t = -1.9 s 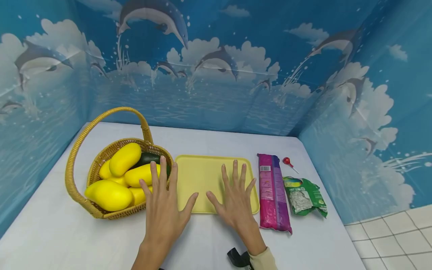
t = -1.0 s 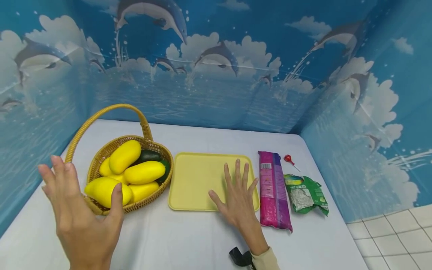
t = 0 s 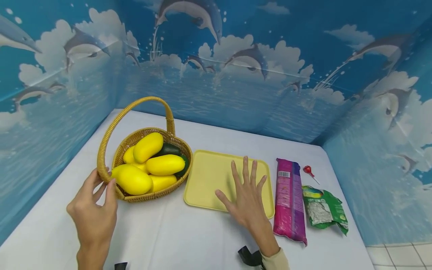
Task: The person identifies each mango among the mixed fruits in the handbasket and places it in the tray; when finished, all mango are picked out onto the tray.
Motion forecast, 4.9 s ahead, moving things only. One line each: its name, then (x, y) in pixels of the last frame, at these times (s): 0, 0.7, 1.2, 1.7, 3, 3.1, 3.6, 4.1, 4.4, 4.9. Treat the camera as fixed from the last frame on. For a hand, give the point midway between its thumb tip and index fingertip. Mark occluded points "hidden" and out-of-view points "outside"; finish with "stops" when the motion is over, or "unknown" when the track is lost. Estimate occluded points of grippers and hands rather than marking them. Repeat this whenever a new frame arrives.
yellow mango: (165, 165) (165, 165) (165, 165) (165, 166) (189, 152) (194, 150) (212, 152) (212, 157) stops
right hand: (231, 176) (202, 164) (177, 163) (175, 164) (200, 152) (206, 151) (222, 153) (221, 157) stops

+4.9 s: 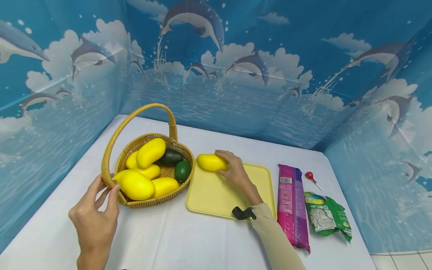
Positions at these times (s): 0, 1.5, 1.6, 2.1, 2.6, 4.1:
right hand: (222, 162) (215, 150) (207, 150) (174, 152) (162, 151) (160, 153)

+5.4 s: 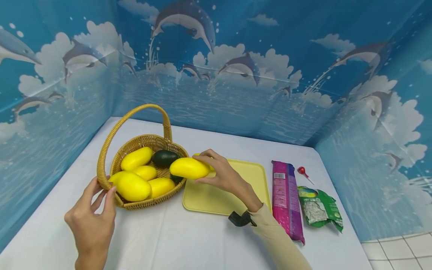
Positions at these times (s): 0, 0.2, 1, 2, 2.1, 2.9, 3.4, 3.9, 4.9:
yellow mango: (189, 168) (198, 172) (206, 180) (205, 181) stops
right hand: (200, 170) (209, 174) (216, 181) (215, 183) (215, 183) (214, 183) (214, 183) (211, 179) (144, 192)

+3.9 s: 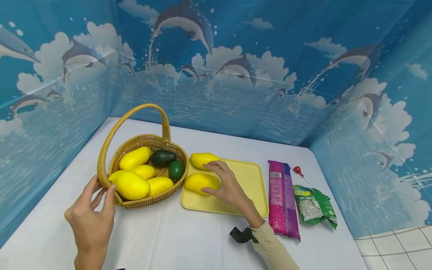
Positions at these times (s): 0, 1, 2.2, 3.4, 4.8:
yellow mango: (132, 185) (132, 185) (131, 184) (167, 188) (202, 197)
right hand: (209, 178) (143, 190) (140, 188) (187, 192) (218, 198)

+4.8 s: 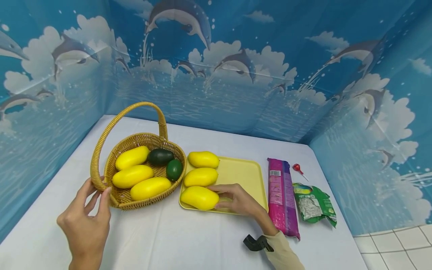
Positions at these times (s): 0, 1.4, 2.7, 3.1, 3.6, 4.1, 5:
yellow mango: (132, 158) (132, 158) (132, 158) (133, 158) (131, 159) (132, 158) (145, 159)
right hand: (217, 198) (228, 194) (149, 149) (145, 152) (141, 156) (142, 158) (155, 157)

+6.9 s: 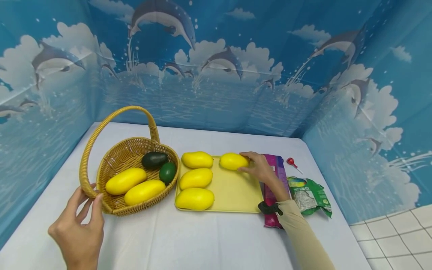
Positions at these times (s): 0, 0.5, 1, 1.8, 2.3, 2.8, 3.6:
right hand: (246, 161) (244, 160) (243, 160) (239, 149) (198, 149) (152, 165) (126, 174)

